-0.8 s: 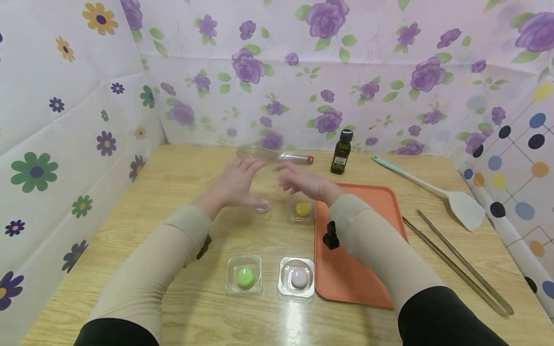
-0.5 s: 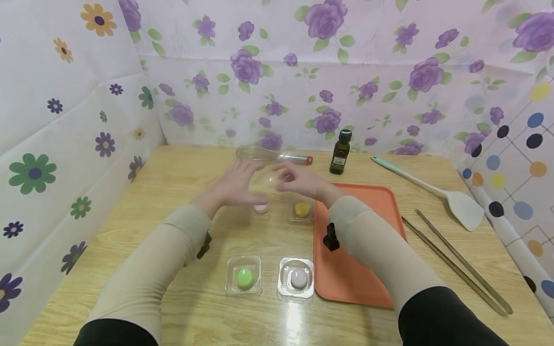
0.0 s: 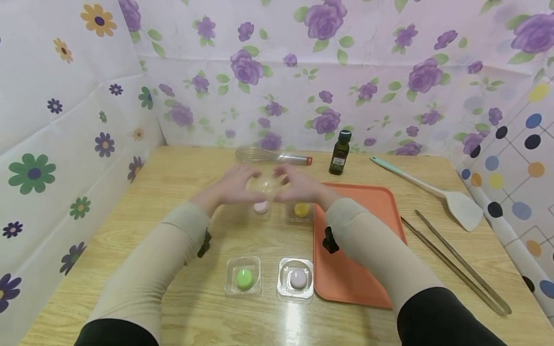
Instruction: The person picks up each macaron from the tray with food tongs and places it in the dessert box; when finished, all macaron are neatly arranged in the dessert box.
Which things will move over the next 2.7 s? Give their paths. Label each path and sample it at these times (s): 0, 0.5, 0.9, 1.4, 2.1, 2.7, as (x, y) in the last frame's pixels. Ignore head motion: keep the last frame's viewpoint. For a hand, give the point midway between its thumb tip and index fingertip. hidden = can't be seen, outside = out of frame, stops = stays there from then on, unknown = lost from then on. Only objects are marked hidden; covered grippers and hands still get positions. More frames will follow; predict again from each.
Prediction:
clear plastic lid: (264, 185) (261, 191) (259, 199) (259, 203) stops
left hand: (262, 184) (258, 190) (254, 198) (252, 203) stops
right hand: (271, 184) (264, 191) (262, 200) stops

